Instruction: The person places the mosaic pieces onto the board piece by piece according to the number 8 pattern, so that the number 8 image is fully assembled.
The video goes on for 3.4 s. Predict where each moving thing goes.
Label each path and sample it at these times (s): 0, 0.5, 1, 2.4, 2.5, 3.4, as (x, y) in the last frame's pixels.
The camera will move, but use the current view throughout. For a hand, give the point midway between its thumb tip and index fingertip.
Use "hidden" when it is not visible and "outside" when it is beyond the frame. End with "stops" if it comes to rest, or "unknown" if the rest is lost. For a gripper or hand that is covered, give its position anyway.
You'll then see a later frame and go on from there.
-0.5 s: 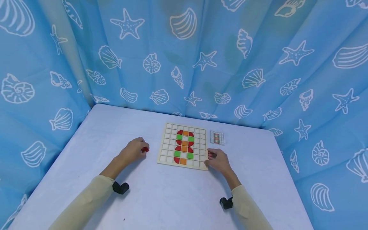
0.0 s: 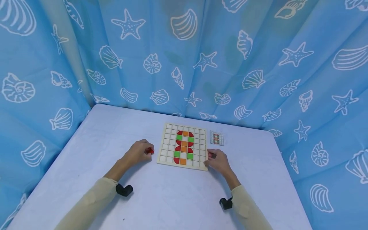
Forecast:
red quarter-circle mosaic piece: (151, 151) (152, 151) (159, 150) (186, 162) (187, 162) (190, 161)
left hand: (157, 152) (159, 152) (166, 151) (191, 162) (192, 162) (195, 161)

